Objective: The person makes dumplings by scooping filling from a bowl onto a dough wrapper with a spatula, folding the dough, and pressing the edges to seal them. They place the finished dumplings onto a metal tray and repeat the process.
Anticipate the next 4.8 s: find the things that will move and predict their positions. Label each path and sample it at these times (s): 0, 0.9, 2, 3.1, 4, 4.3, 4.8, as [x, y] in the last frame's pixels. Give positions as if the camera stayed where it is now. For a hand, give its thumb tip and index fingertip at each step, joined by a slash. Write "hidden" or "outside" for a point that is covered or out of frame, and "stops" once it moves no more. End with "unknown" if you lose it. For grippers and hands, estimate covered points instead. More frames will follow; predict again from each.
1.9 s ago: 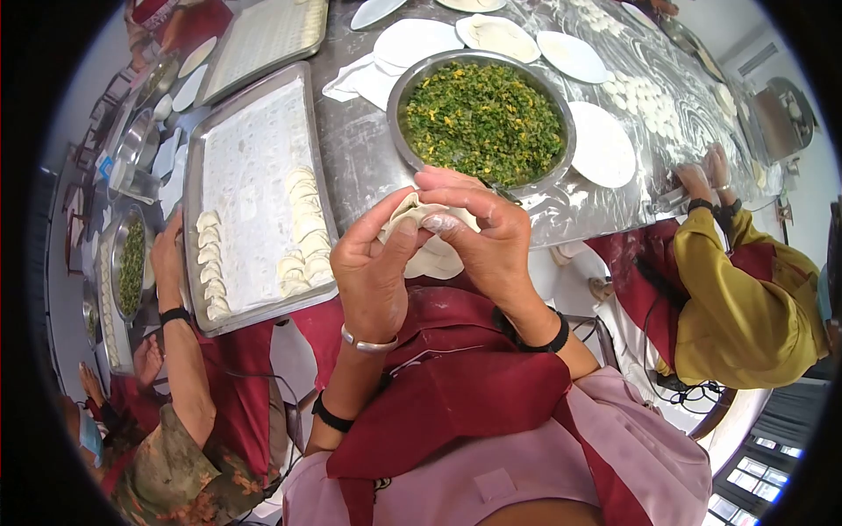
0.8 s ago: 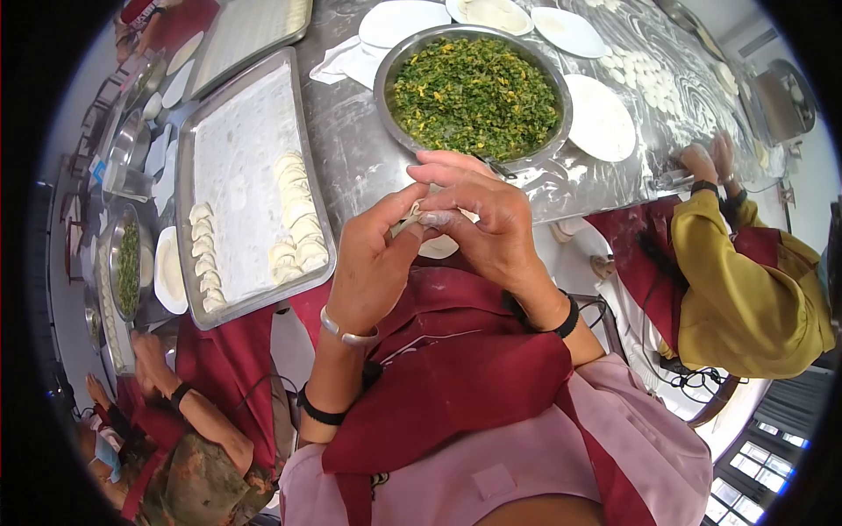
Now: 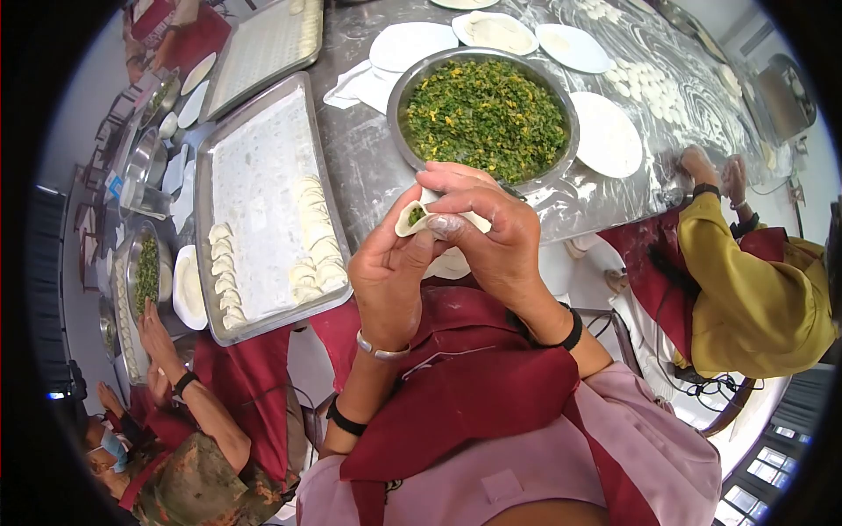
white crescent dumpling: [428, 216] [433, 237] [436, 240] [421, 248] stops
left hand: [425, 231]/[416, 190] [436, 248]/[424, 197] [434, 252]/[435, 210] [432, 257]/[423, 220] [401, 243]/[419, 207] stops
right hand: [434, 224]/[436, 207] [437, 243]/[425, 223] [432, 246]/[426, 229] [414, 263]/[399, 228] [418, 236]/[402, 197] [422, 238]/[409, 194] [436, 232]/[433, 218]

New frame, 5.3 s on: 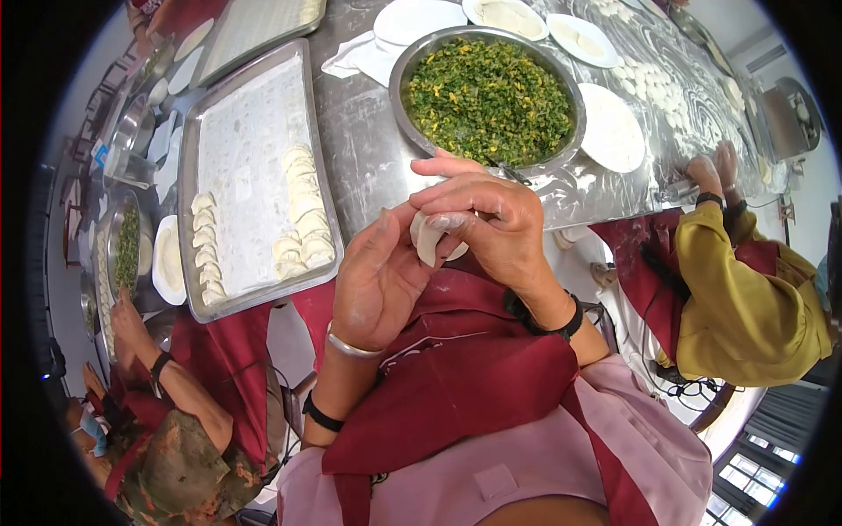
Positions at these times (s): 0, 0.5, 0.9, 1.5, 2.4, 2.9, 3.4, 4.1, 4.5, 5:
white crescent dumpling: [426, 234] [427, 251] [418, 221] [423, 241] [397, 229] [391, 226] [259, 218] [278, 220] stops
left hand: [375, 211]/[433, 193] [375, 209]/[434, 206] [360, 216]/[423, 192] [366, 219]/[424, 212] [346, 215]/[406, 199] [347, 211]/[394, 191] [264, 221]/[258, 199] [274, 227]/[277, 208] [274, 229]/[280, 211] [269, 223]/[270, 201]
right hand: [437, 219]/[431, 213] [434, 242]/[423, 233] [418, 225]/[413, 209] [412, 238]/[403, 226] [400, 243]/[382, 197] [399, 227]/[388, 180] [431, 251]/[415, 226] [440, 246]/[429, 233] [455, 243]/[443, 231] [472, 237]/[464, 221]

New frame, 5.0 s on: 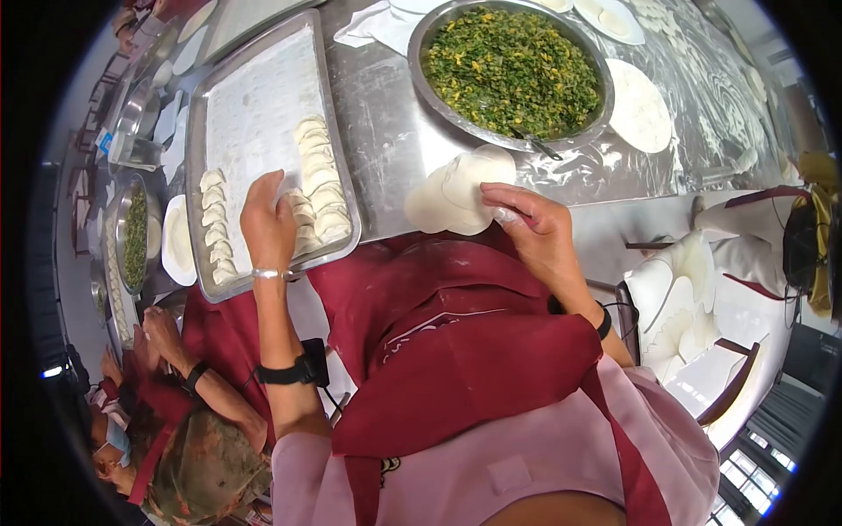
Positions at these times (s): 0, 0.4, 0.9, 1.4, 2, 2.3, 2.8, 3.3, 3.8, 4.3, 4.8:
round dough wrapper / dumpling: [487, 171] [487, 171] [488, 172] [461, 174] [447, 156] [436, 154] [421, 142] [404, 115] [405, 120] [396, 119] [405, 108]
flat metal filling spatula: [539, 146] [539, 146] [539, 146] [539, 146] [535, 112] [552, 100] [511, 86] [504, 77] [514, 86] [502, 82] [500, 77]
left hand: [281, 198]/[281, 175] [445, 188]/[439, 170] [471, 176]/[464, 158] [466, 179]/[465, 164] [440, 160]/[446, 137] [426, 155]/[435, 134] [397, 135]/[416, 120] [380, 109]/[397, 94] [380, 112]/[392, 98] [370, 112]/[385, 96] [380, 101]/[395, 83]
right hand: [497, 212]/[489, 195] [504, 197]/[497, 180] [523, 198]/[518, 181] [572, 178]/[584, 149] [546, 108]/[544, 98] [571, 89]/[566, 90] [530, 74]/[524, 78] [541, 75]/[531, 76] [531, 77]/[527, 79] [525, 75]/[518, 77] [540, 78]/[528, 76]

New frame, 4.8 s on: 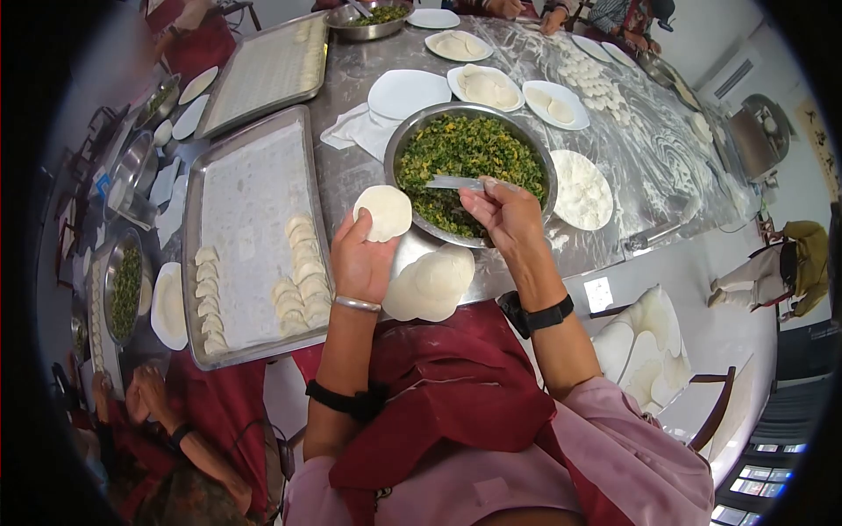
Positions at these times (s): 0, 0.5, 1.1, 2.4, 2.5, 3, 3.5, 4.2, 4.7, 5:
round dough wrapper / dumpling: [383, 213] [388, 216] [416, 225] [436, 240] [435, 241] [448, 248] [448, 263] [428, 235] [436, 242] [440, 245]
flat metal filling spatula: [459, 183] [416, 228] [462, 219] [509, 221] [496, 230] hidden hidden [519, 243] [519, 243] hidden
left hand: [364, 208]/[376, 191] [357, 202]/[386, 193] [381, 209]/[417, 200] [404, 220]/[434, 217] [402, 221]/[433, 217] [417, 228]/[448, 222] [469, 264]/[469, 235] [418, 241]/[413, 216] [428, 247]/[426, 218] [427, 249]/[425, 221]
right hand: [491, 183]/[482, 181] [445, 258]/[434, 241] [508, 207]/[497, 203] [527, 219]/[524, 209] [511, 234]/[507, 223] [484, 277]/[478, 255] [462, 254]/[461, 240] [452, 253]/[457, 227] [451, 246]/[451, 229] [456, 249]/[458, 225]

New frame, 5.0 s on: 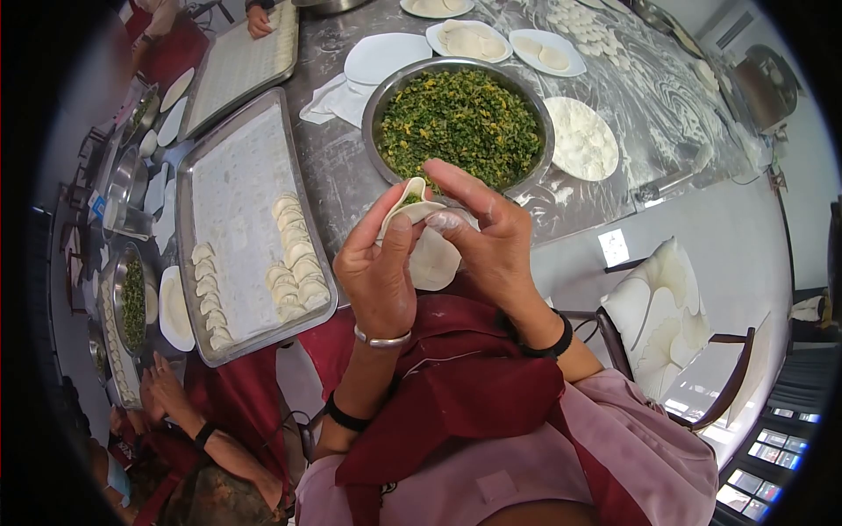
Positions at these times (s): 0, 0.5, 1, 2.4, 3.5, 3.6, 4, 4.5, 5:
round dough wrapper / dumpling: [416, 210] [421, 212] [425, 219] [423, 217] [433, 224] [432, 226] [443, 237] [432, 234] [422, 237]
left hand: [400, 217]/[398, 186] [404, 220]/[400, 190] [416, 223]/[415, 192] [422, 229]/[415, 191] [433, 237]/[426, 192] [436, 240]/[423, 188] [441, 258]/[435, 195] [438, 252]/[428, 206] [432, 245]/[422, 205]
right hand: [434, 214]/[435, 186] [427, 220]/[433, 193] [441, 223]/[435, 202] [431, 222]/[431, 203] [432, 230]/[428, 210] [432, 231]/[428, 213] [427, 255]/[412, 223] [424, 247]/[411, 217] [417, 247]/[402, 209]

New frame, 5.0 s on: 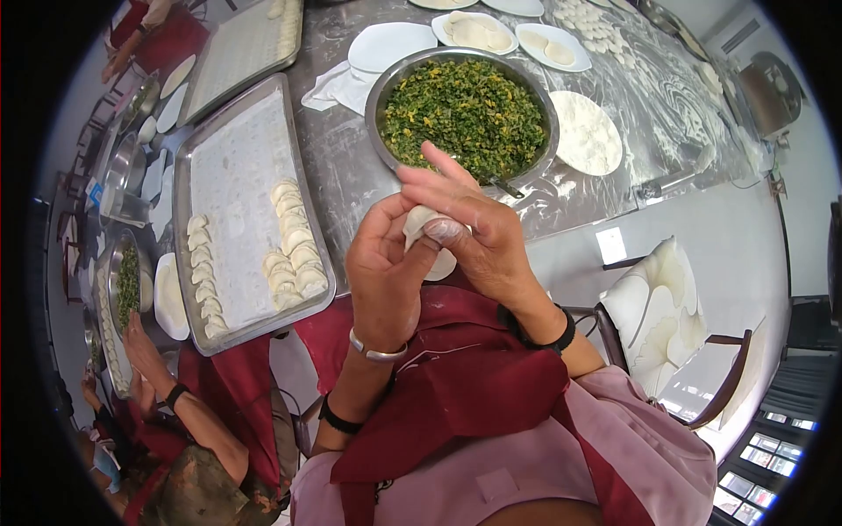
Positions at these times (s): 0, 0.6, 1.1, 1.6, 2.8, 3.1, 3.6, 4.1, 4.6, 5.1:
round dough wrapper / dumpling: [426, 224] [430, 225] [428, 230] [430, 246] [429, 227] [429, 226] [429, 226] [434, 231] stops
left hand: [437, 232]/[427, 191] [397, 214]/[430, 186] [396, 216]/[430, 187] [382, 220]/[429, 207] [428, 234]/[425, 195] [425, 235]/[423, 196] [427, 239]/[422, 201] [429, 241]/[427, 203] [436, 247]/[435, 212] [442, 248]/[439, 214]
right hand: [421, 234]/[407, 194] [419, 226]/[414, 175] [437, 218]/[437, 204] [440, 241]/[426, 217] [437, 223]/[430, 205] [430, 225]/[429, 202] [429, 230]/[425, 209] [431, 233]/[422, 214] [423, 246]/[417, 220] [422, 250]/[417, 228]

